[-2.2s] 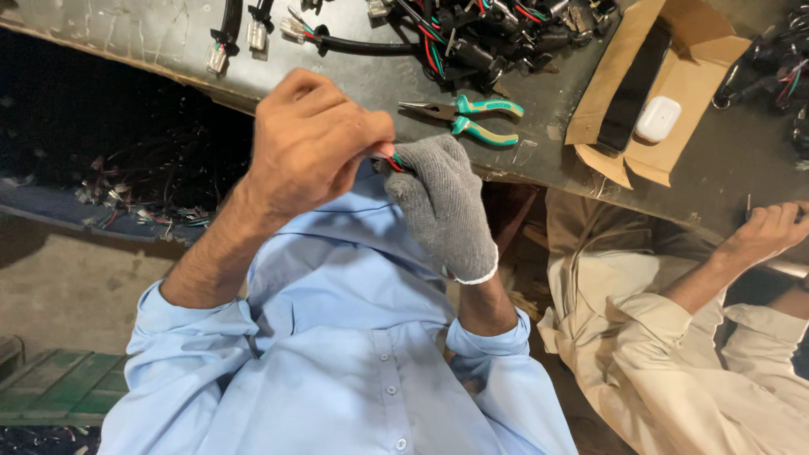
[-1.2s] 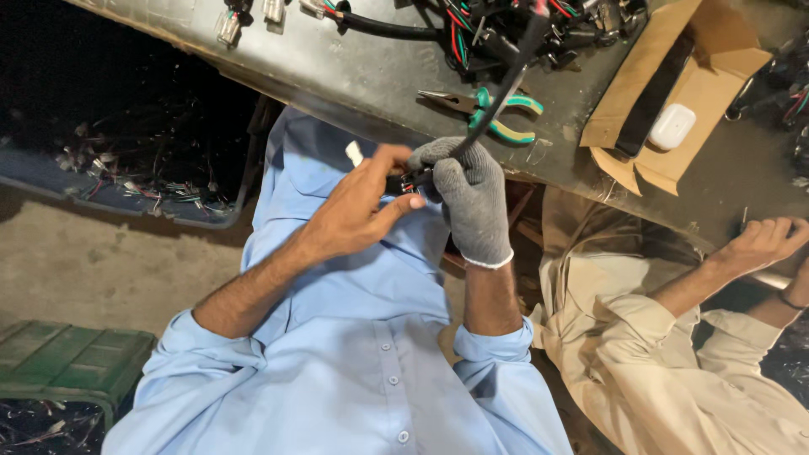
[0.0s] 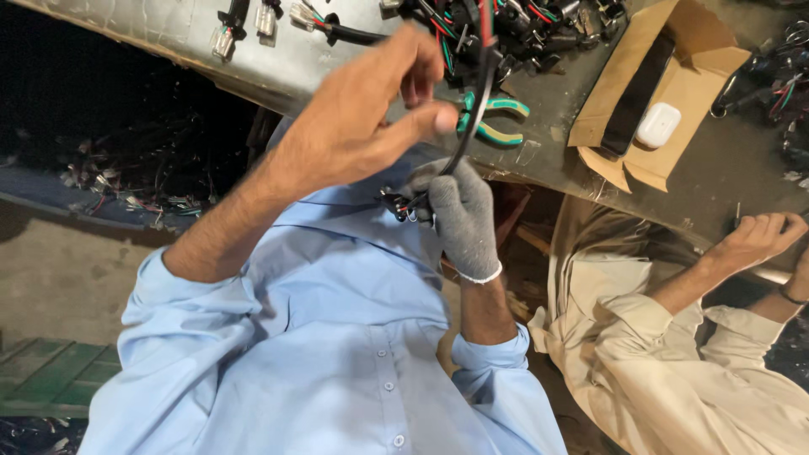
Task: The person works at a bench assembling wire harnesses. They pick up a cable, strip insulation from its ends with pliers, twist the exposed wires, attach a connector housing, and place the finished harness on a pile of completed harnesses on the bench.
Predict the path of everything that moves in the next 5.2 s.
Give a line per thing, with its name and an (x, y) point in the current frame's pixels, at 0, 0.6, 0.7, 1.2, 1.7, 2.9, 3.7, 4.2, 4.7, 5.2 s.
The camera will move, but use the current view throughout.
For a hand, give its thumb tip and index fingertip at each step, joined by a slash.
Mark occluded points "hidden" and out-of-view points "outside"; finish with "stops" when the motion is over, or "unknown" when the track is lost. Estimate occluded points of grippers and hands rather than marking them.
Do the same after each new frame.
black wire harness with switch: (469, 129) (485, 113) (470, 110) (359, 99) (330, 104) (366, 106) (422, 138) (404, 145) (501, 115) (508, 196)
left hand: (441, 118)/(424, 88) (400, 184)/(392, 187) (402, 185)/(399, 172) (399, 154)/(412, 137) (388, 146)/(382, 136) (404, 154)/(401, 145) (407, 126)/(404, 106) (343, 80)/(348, 68) (406, 217)/(405, 181) (401, 204)/(383, 170)
right hand: (439, 174)/(422, 183) (461, 138)/(439, 149) (446, 141)/(426, 149) (410, 172)/(424, 156) (407, 173)/(420, 164) (406, 170)/(435, 148) (437, 152)/(429, 151) (413, 160)/(411, 160) (500, 138)/(469, 145) (417, 193)/(420, 179)

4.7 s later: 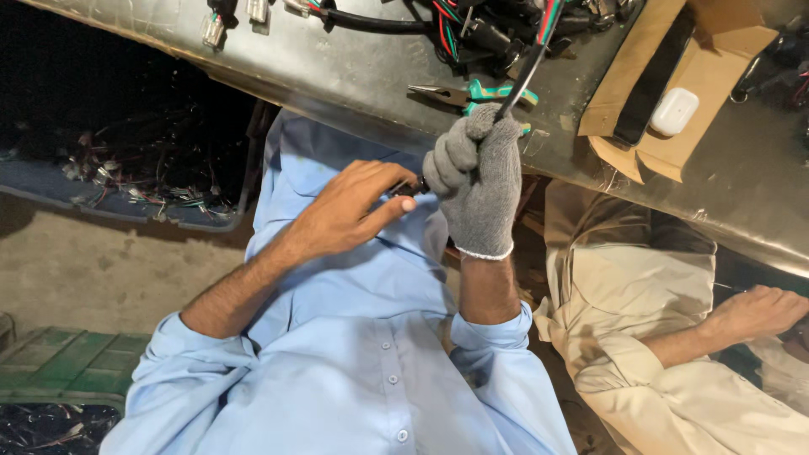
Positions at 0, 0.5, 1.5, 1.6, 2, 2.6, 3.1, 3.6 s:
green-handled needle-nose pliers: (474, 99) (474, 99) (474, 99) (474, 99) (474, 99) (420, 192) (413, 193) (405, 204)
black wire harness with switch: (508, 104) (515, 188) (512, 159) (504, 152) (484, 156) (454, 147) (459, 172) (443, 135)
left hand: (409, 210)/(409, 173) (405, 196)/(386, 161) (396, 194)/(406, 172) (397, 197)/(404, 173) (401, 191)/(406, 173) (389, 200)/(379, 166) (387, 209)/(380, 186) (386, 191)/(368, 159)
right hand: (507, 128)/(475, 135) (421, 185)/(424, 171) (405, 191)/(414, 179) (410, 186)/(416, 176) (409, 183)/(413, 174) (398, 191)/(399, 184) (400, 191)/(404, 174) (389, 212)/(402, 196)

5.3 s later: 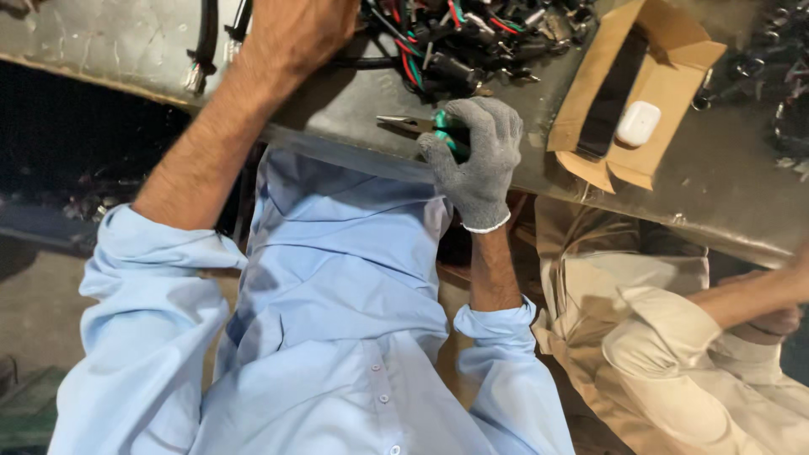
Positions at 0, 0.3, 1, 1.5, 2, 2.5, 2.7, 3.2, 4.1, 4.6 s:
green-handled needle-nose pliers: (442, 130) (442, 130) (442, 130) (442, 130) (442, 130) (442, 130) (442, 130) (442, 130) (381, 215) (392, 206)
black wire harness with switch: hidden (490, 63) (391, 153) (406, 197) (433, 149) (463, 205) (451, 200) (443, 185) (429, 162) (437, 158)
right hand: (419, 135)/(452, 108) (492, 153)/(513, 135) (416, 172)/(415, 166) (412, 217)/(409, 189) (413, 185)/(394, 181) (374, 221)/(386, 203) (387, 217)/(388, 204) (379, 215)/(386, 206) (357, 212)/(364, 191) (371, 211)/(379, 203)

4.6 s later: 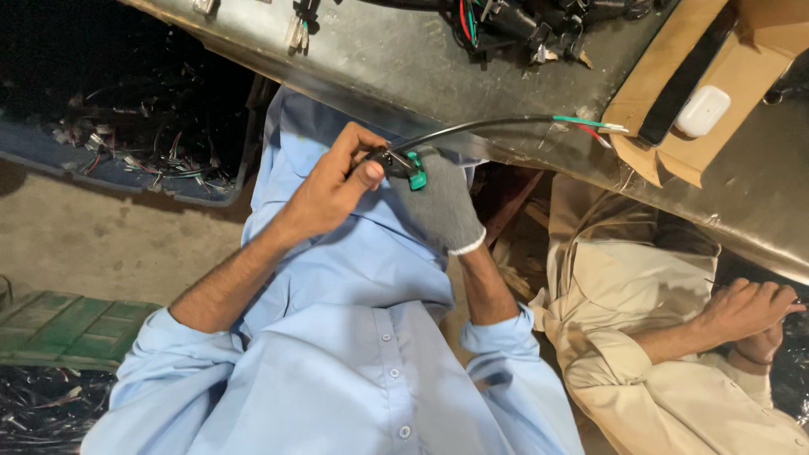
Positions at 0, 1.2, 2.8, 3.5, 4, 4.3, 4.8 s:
green-handled needle-nose pliers: (413, 172) (410, 184) (488, 97) stops
black wire harness with switch: (470, 125) (493, 160) hidden hidden hidden hidden hidden
black wire harness with switch: hidden hidden (474, 94) (414, 168) (390, 142) (476, 105) (507, 156)
left hand: (384, 162)/(384, 148) (385, 166)/(390, 156) (408, 18)/(444, 9) (386, 172)/(365, 138) (307, 49)/(261, 50) (397, 192)/(396, 152) (394, 184)/(402, 162)
right hand: (389, 174)/(398, 166) (386, 175)/(393, 156) (518, 155)/(561, 109) (439, 182)/(434, 172) (403, 173)/(406, 149) (434, 144)/(428, 142) (391, 191)/(415, 167)

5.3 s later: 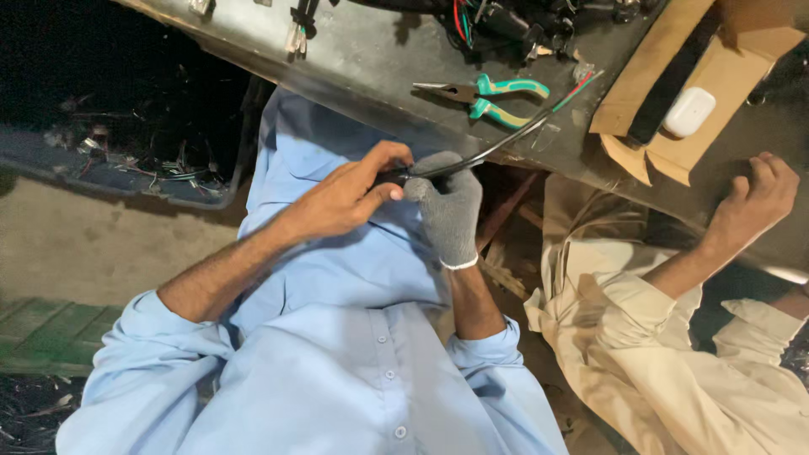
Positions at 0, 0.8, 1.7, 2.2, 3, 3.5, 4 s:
green-handled needle-nose pliers: (482, 97) (457, 195) (408, 179) (401, 180) (396, 176) (408, 178) (405, 178)
black wire harness with switch: (480, 155) (463, 115) (453, 124) (454, 120) (453, 110) (459, 136) (464, 125)
left hand: (398, 189)/(404, 164) (395, 174)/(384, 123) (386, 176)/(371, 138) (382, 164)/(375, 125) (372, 143)/(378, 116) (388, 171)/(385, 144) (401, 165)/(388, 125)
right hand: (407, 179)/(417, 169) (425, 159)/(442, 156) (386, 185)/(401, 166) (380, 186)/(396, 173) (375, 177)/(394, 160) (382, 173)/(396, 161) (383, 182)/(394, 168)

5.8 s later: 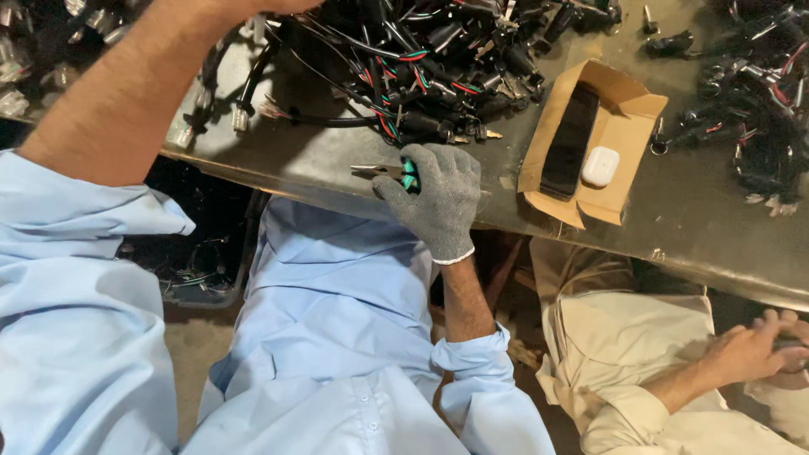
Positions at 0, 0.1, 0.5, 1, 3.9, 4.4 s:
black wire harness with switch: hidden hidden hidden hidden (451, 100) (369, 226)
left hand: (345, 35)/(356, 22) (351, 39)/(363, 27) (360, 40)/(379, 26) (412, 51)/(435, 26) (387, 125)/(423, 118) (354, 230)/(344, 195)
right hand: (378, 180)/(407, 153) (378, 180)/(407, 153) (376, 179)/(406, 151) (373, 182)/(402, 154) (438, 192)/(457, 168) (394, 240)/(393, 230)

